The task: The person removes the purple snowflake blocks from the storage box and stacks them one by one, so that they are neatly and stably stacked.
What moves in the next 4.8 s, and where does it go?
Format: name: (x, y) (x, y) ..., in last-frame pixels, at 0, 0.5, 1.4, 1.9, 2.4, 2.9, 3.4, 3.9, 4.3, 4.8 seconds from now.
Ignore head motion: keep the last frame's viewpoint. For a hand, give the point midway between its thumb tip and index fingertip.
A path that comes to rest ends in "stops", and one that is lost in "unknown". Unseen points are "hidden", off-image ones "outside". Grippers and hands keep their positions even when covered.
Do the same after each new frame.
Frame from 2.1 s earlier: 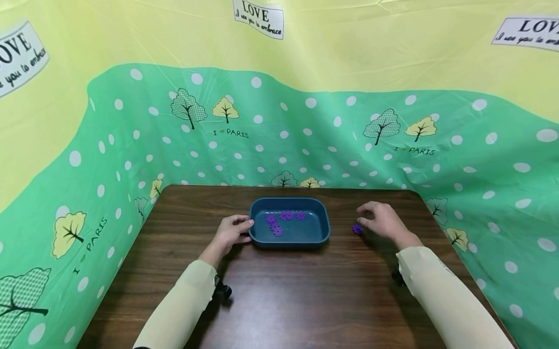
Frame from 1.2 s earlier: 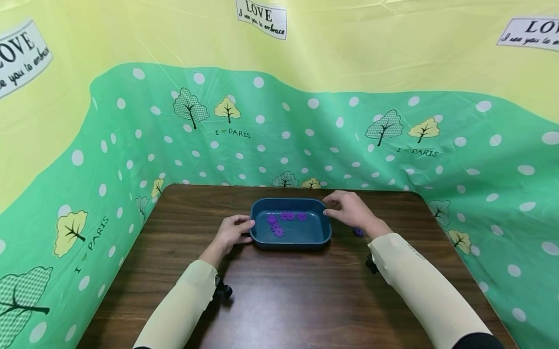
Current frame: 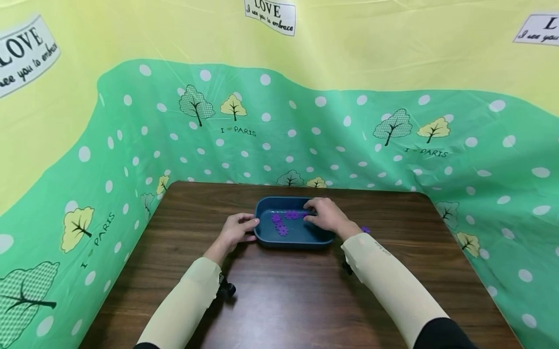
purple snowflake block: (307, 215) (307, 215) (304, 215) (303, 216) (303, 216) (304, 216) (309, 214) (319, 213) (330, 212) (346, 214)
right hand: (313, 214) (311, 217) (312, 220) (311, 221) (310, 220) (310, 218) (316, 215) (327, 214) (338, 214) (355, 215)

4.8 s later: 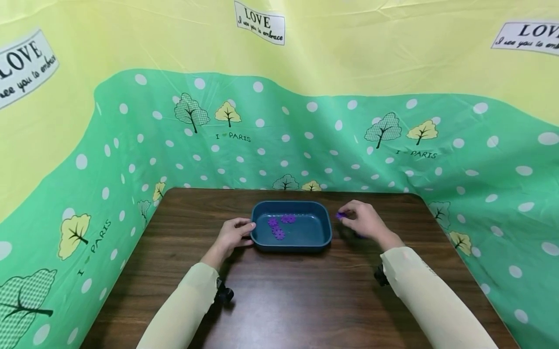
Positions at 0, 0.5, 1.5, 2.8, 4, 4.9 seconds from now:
purple snowflake block: (341, 216) (354, 222) (359, 231) stops
right hand: (349, 216) (362, 222) (369, 232) (368, 232) (349, 214) (315, 212)

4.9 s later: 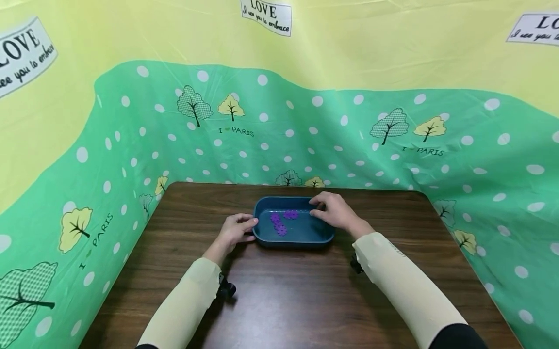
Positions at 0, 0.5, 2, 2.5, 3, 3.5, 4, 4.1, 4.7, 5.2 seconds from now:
purple snowflake block: (293, 213) (293, 213) (293, 213) (292, 214) (291, 215) (292, 216) (296, 214) (298, 213) (308, 209) (320, 206)
right hand: (319, 209) (306, 213) (301, 218) (300, 218) (300, 218) (300, 217) (306, 215) (307, 214) (315, 210) (326, 208)

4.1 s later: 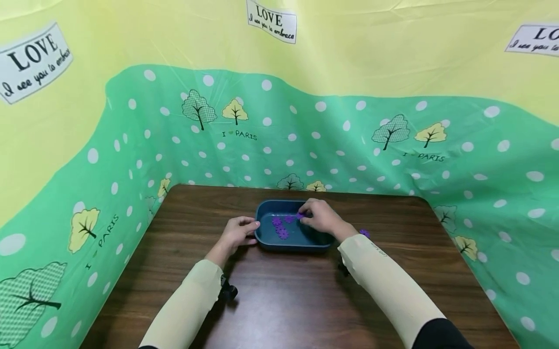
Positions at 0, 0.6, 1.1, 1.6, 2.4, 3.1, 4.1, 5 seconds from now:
purple snowflake block: (300, 216) (310, 212) (322, 210) (335, 213) (360, 223) (364, 230) stops
right hand: (309, 218) (316, 214) (328, 212) (343, 215) (369, 224) (376, 232) stops

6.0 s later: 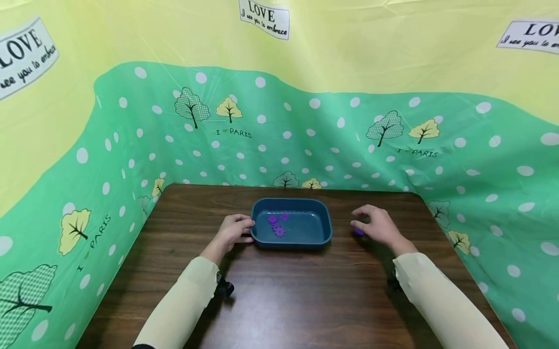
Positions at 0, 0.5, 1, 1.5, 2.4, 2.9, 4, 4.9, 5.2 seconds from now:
right hand: (362, 219) (340, 211) (321, 209) (308, 211) (293, 219) stops

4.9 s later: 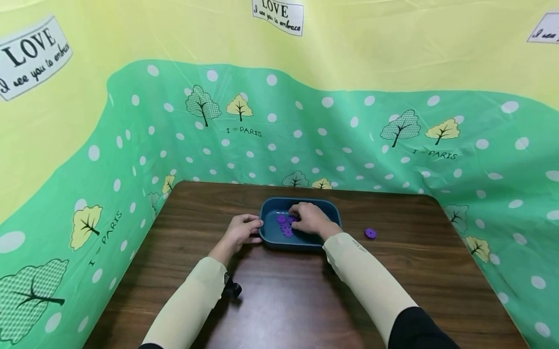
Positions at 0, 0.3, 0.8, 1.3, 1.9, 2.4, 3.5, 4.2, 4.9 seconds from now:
purple snowflake block: (292, 219) (293, 219) (296, 216) (304, 214) (320, 213) (333, 215) (362, 221) (370, 228) (369, 232)
right hand: (299, 220) (299, 221) (302, 218) (310, 216) (329, 215) (341, 217) (372, 223) (381, 230) (381, 235)

